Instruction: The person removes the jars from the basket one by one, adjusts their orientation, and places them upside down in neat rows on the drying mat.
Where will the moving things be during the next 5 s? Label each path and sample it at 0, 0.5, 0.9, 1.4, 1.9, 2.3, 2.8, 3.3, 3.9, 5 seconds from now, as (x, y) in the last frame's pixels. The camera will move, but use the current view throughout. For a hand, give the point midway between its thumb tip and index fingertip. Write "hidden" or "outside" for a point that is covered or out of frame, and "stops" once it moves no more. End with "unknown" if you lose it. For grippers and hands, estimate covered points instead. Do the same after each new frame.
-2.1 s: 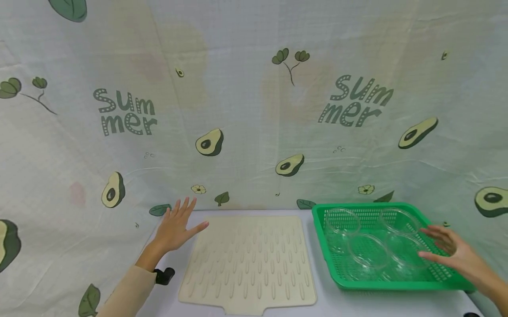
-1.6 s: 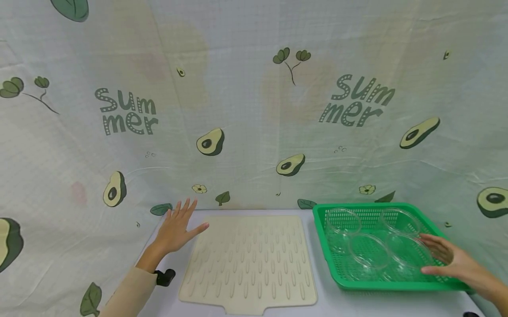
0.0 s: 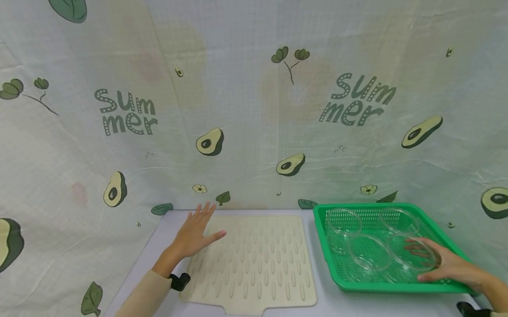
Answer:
clear plastic jar: (407, 256) (414, 255) (421, 248) (424, 239) (426, 231) (412, 226) (380, 225) (349, 222) (324, 222) (304, 221)
left hand: (219, 221) (232, 222) (249, 224) (264, 226) (271, 229) (277, 228) (289, 225) (300, 223) (305, 223) (304, 218)
right hand: (420, 257) (425, 253) (430, 246) (434, 238) (438, 231) (425, 228) (393, 228) (359, 226) (333, 224) (312, 225)

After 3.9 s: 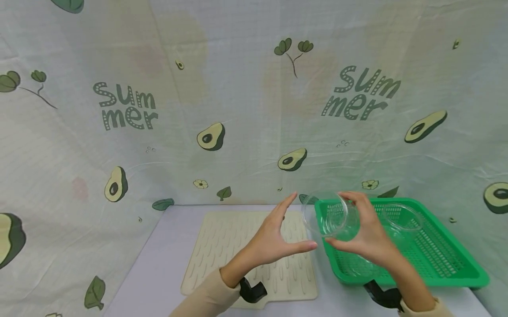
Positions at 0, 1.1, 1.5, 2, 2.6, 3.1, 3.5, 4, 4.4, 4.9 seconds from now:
clear plastic jar: (327, 217) (306, 217) (303, 220) (299, 222) (296, 220) (294, 217) (292, 213) (293, 211) (296, 215) (295, 215)
left hand: (308, 218) (307, 213) (306, 216) (303, 220) (293, 217) (285, 213) (279, 212) stops
right hand: (336, 220) (315, 221) (312, 224) (307, 227) (308, 225) (323, 217) (325, 215) (319, 217) (314, 215) (311, 214)

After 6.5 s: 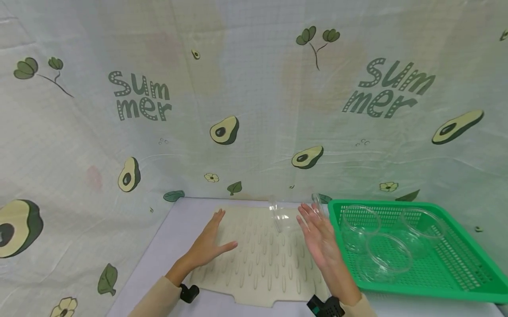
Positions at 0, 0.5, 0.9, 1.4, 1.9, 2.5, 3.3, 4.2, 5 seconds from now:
clear plastic jar: (295, 212) (284, 214) (275, 213) (272, 215) (265, 214) (251, 213) (238, 208) (232, 210) (234, 211)
left hand: (230, 229) (224, 237) (222, 242) (219, 251) stops
right hand: (315, 209) (300, 211) (293, 210) (289, 211) (282, 206) (258, 202) (238, 201) (234, 205) (241, 199)

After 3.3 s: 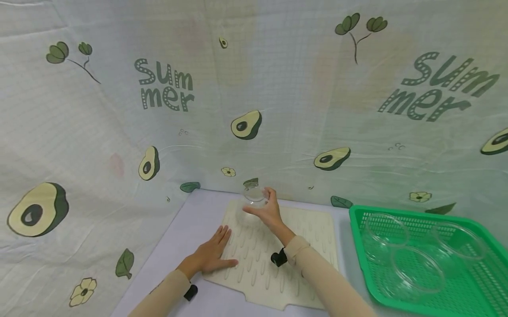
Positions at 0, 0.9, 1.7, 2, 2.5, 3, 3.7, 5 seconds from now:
right hand: (256, 199) (251, 202) (259, 197) (269, 190) (294, 181) (331, 183) (408, 206) (446, 265)

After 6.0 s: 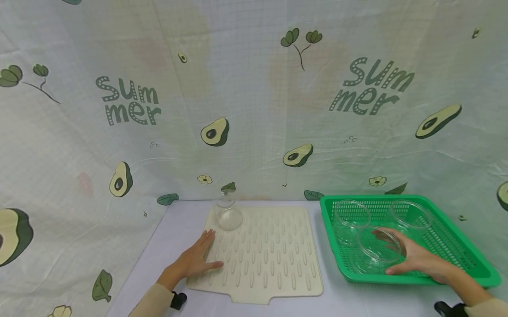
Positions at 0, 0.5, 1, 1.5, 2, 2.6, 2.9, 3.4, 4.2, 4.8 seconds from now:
clear plastic jar: (378, 250) (377, 250) (381, 247) (389, 236) (390, 227) (363, 220) (345, 218) (322, 217) (308, 216) (302, 214)
left hand: (218, 251) (226, 250) (231, 247) (239, 239) (253, 227) (278, 215) (293, 211) (312, 210) (316, 215) (306, 211)
right hand: (386, 249) (384, 249) (389, 244) (399, 228) (400, 221) (371, 217) (351, 218) (327, 219) (310, 220) (309, 217)

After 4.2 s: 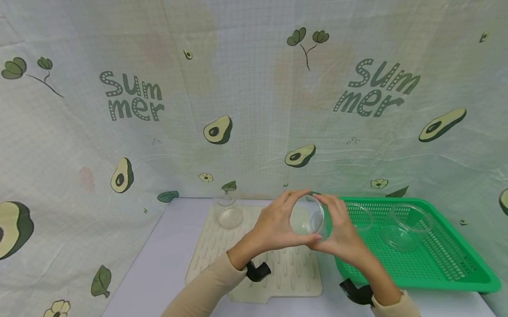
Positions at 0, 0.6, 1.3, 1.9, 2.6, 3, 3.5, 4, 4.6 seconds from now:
clear plastic jar: (311, 217) (306, 214) (294, 204) stops
left hand: (318, 216) (309, 212) (292, 200) (285, 194) (280, 193) (278, 195) (276, 197) (272, 197) (247, 199)
right hand: (313, 220) (311, 218) (328, 206) (323, 207) (315, 205) (315, 204) (314, 204) (314, 204) (317, 199)

